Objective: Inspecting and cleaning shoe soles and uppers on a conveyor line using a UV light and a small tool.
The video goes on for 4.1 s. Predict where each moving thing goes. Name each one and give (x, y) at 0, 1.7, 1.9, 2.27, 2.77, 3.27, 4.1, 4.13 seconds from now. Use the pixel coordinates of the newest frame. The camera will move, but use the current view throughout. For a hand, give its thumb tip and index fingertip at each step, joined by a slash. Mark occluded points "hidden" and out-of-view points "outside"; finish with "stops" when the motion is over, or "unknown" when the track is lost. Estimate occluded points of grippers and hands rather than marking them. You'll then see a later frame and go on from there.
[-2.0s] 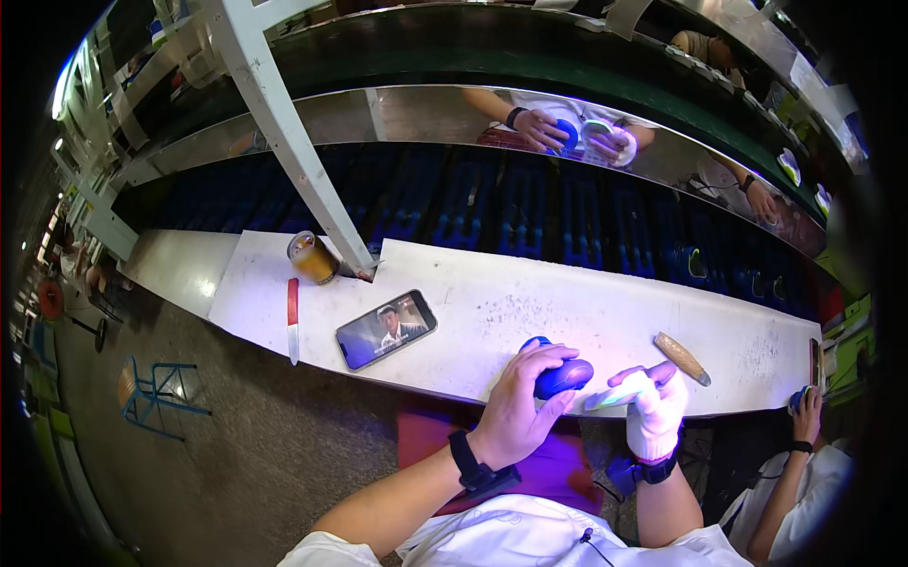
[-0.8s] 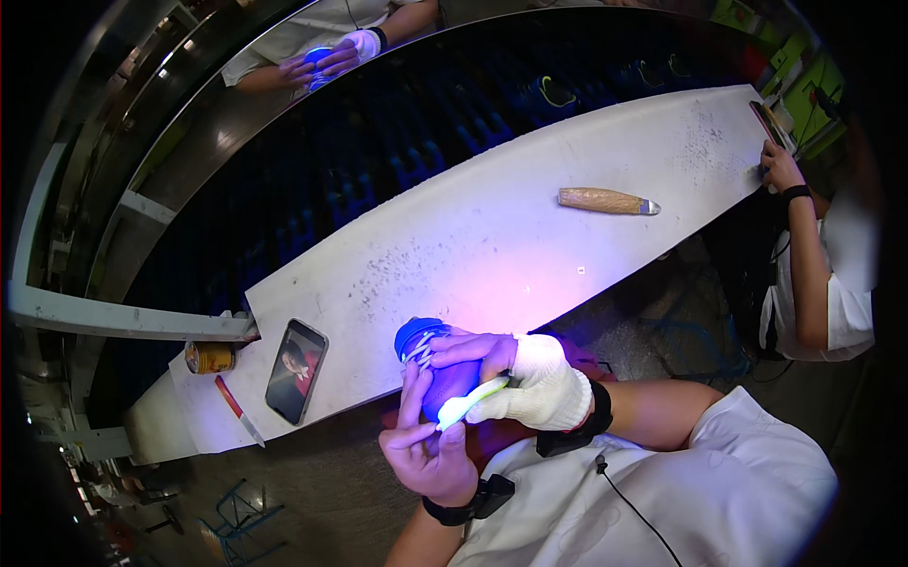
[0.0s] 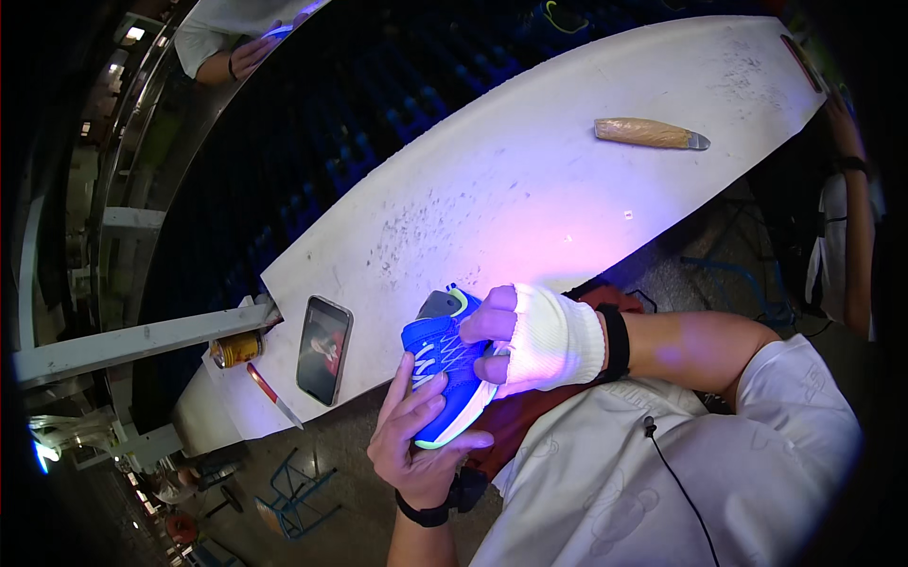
blue shoe upper: (444, 361) (500, 321) (508, 316) (534, 296) (464, 321) (441, 308) (485, 260) (489, 258)
white and lime shoe sole: (465, 415) (558, 364) (563, 358) (587, 338) (526, 294) (480, 272) (492, 232) (495, 230)
left hand: (502, 445)/(434, 399) (560, 362)/(529, 363) (559, 355)/(523, 363) (585, 343)/(537, 340) (503, 352)/(459, 272) (488, 333)/(432, 302) (539, 274)/(438, 254) (545, 281)/(444, 259)
right hand: (494, 395)/(485, 364) (550, 410)/(527, 344) (550, 401)/(533, 341) (592, 371)/(588, 321) (575, 205)/(554, 238) (445, 202)/(456, 232) (466, 201)/(440, 216) (484, 217)/(439, 215)

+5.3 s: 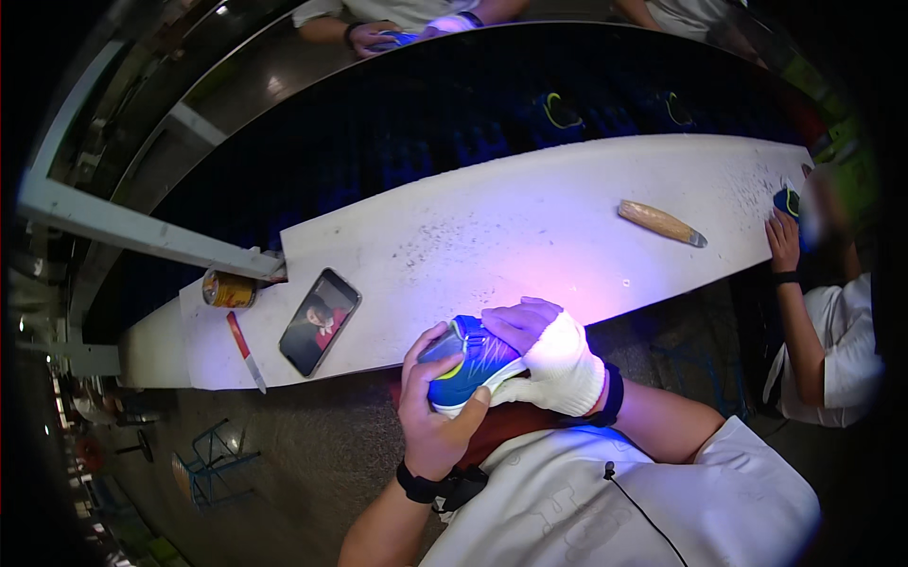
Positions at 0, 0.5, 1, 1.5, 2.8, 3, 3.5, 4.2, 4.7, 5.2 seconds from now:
white and lime shoe sole: (487, 387) outside hidden hidden hidden hidden hidden hidden hidden hidden
blue shoe upper: (562, 111) (562, 111) (562, 111) (562, 111) (489, 275) (516, 266) (494, 320) (495, 346) (500, 353) (505, 339)
white and lime shoe sole: outside outside outside outside hidden (679, 149) (603, 298) (504, 378) (490, 403) (449, 420)
left hand: (483, 391)/(458, 356) (507, 424)/(480, 359) (479, 402)/(492, 410) (526, 176)/(509, 168) (492, 305)/(475, 259) (531, 275)/(507, 236) (535, 323)/(501, 278) (490, 409)/(465, 386) (491, 421)/(449, 411) (437, 416)/(445, 390)

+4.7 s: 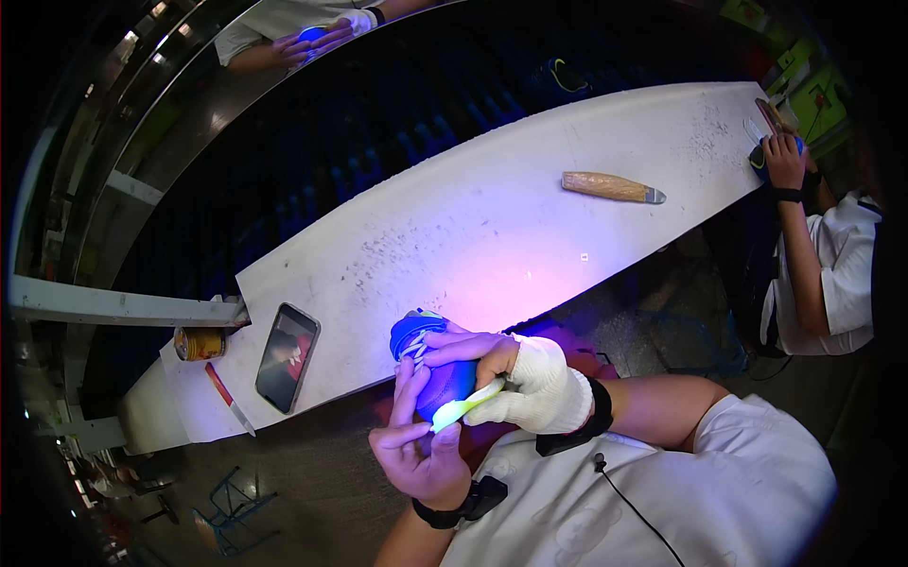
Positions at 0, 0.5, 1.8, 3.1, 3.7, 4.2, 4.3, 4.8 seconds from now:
blue shoe upper: (434, 363) (442, 341) hidden (469, 294) (422, 335) (364, 312) (373, 293) (508, 198)
white and lime shoe sole: (467, 405) (439, 420) hidden (557, 347) (455, 296) (437, 290) (444, 282) (492, 241)
left hand: (460, 428)/(419, 423) (399, 433)/(407, 404) (382, 424)/(342, 372) (555, 354)/(508, 343) (468, 361)/(411, 299) (447, 312)/(399, 286) (447, 295)/(403, 263) (524, 298)/(445, 257)
right hand: (468, 412)/(483, 382) (445, 433)/(457, 393) (398, 424)/(380, 388) (562, 356)/(548, 320) (441, 332)/(410, 243) (366, 240)/(371, 251) (360, 239)/(366, 247) (477, 205)/(429, 218)

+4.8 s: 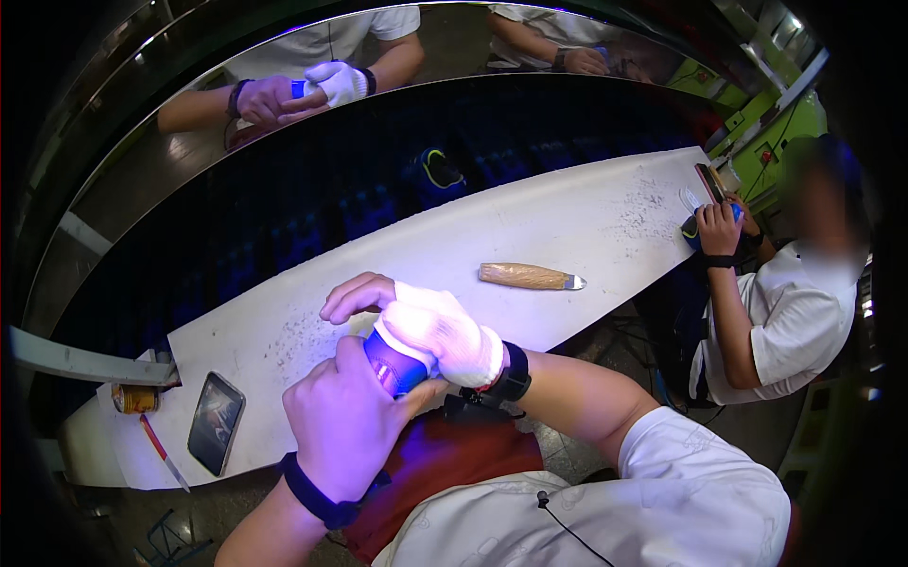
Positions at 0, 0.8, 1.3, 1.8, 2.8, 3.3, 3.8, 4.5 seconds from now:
blue shoe upper: (394, 361) (448, 407) (362, 439) (360, 425) (384, 434) (535, 188) hidden hidden
white and lime shoe sole: (402, 344) (447, 388) (392, 458) (388, 434) (417, 443) (559, 293) hidden hidden
blue shoe upper: (441, 169) (441, 169) (441, 169) (441, 169) (441, 169) (441, 169) (441, 169) (363, 202)
white and lime shoe sole: outside outside outside outside outside outside outside (346, 14)
left hand: (434, 391)/(360, 351) (428, 404)/(419, 388) (409, 480)/(360, 432) (366, 459)/(333, 435) (394, 464)/(360, 454) outside/(311, 504) unknown
right hand: (386, 318)/(343, 320) (459, 412)/(411, 368) (398, 485)/(368, 400) (409, 436)/(403, 384) (432, 429)/(411, 382) (694, 218)/(682, 159) unknown

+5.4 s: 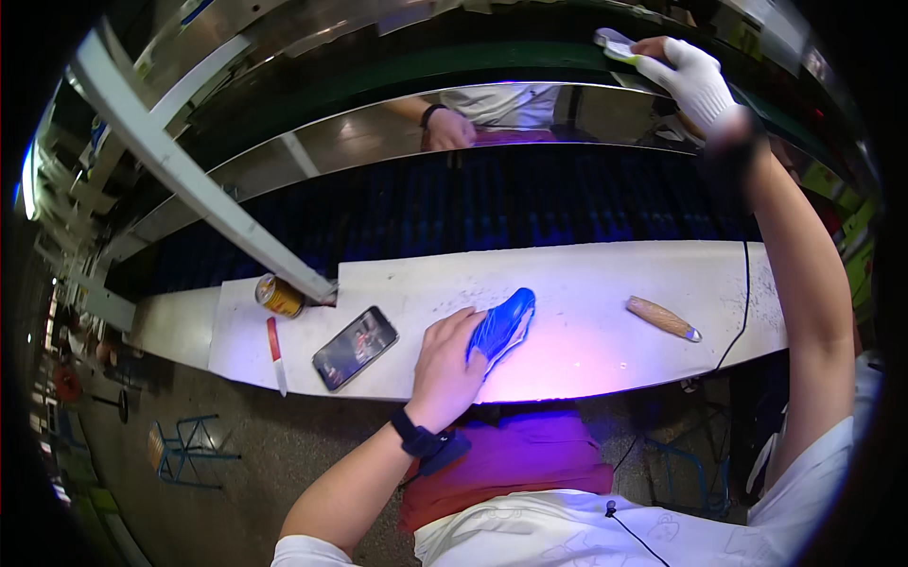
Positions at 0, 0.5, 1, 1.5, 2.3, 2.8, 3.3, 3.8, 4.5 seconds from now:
blue shoe upper: (502, 325) (541, 332) (512, 379) (512, 395) (501, 394) (473, 402) (448, 407) (499, 376) (523, 391)
white and lime shoe sole: (619, 47) (601, 374) (530, 417) (522, 430) (493, 439) (461, 441) (459, 439) (492, 402) (536, 429)
left hand: (478, 351)/(480, 315) (550, 344)/(532, 320) (511, 409)/(499, 404) (505, 440)/(478, 430) (462, 432)/(469, 423) (467, 458)/(443, 428) (455, 442)/(422, 387) (496, 419)/(482, 366) (529, 437)/(509, 422)
right hand: (643, 60)/(642, 52) (627, 373)/(632, 360) (537, 423)/(554, 405) (515, 440)/(541, 425) (489, 446)/(517, 422) (480, 436)/(496, 412) (460, 433)/(466, 415) (496, 410)/(527, 392) (517, 456)/(527, 402)

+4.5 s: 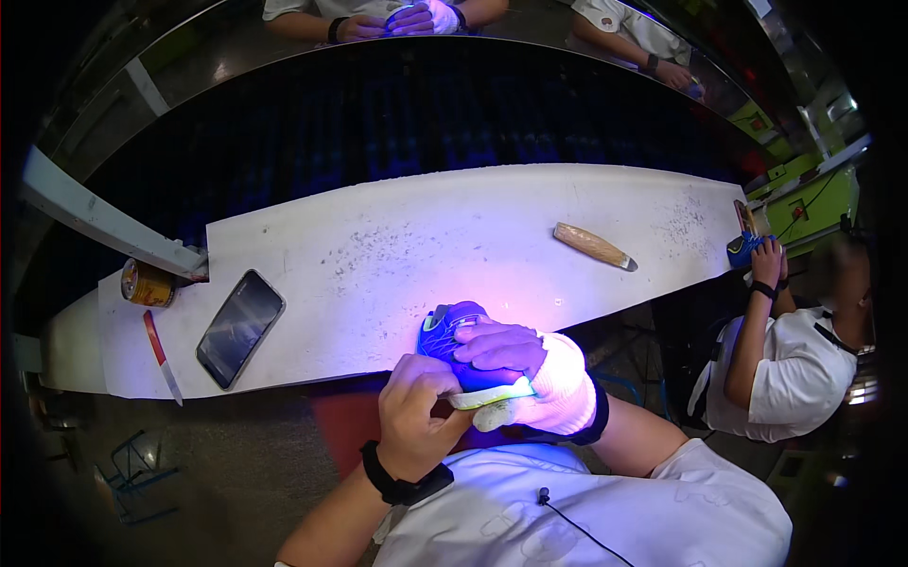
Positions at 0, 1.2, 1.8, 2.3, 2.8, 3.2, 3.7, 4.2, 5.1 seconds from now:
blue shoe upper: (460, 344) (423, 332) (380, 309) (446, 286) (481, 372) (379, 363) hidden hidden hidden
white and lime shoe sole: (492, 394) (478, 318) (422, 306) (459, 267) (506, 377) (417, 375) hidden hidden hidden
left hand: (478, 399)/(452, 387) (467, 365)/(429, 286) (423, 337)/(380, 306) (471, 323)/(405, 281) (458, 385)/(461, 332) (397, 393)/(362, 362) (121, 384)/(104, 357) unknown
right hand: (474, 429)/(475, 363) (475, 348)/(447, 267) (369, 239)/(370, 263) (462, 217)/(428, 249) (507, 383)/(470, 299) (416, 394)/(409, 318) unknown

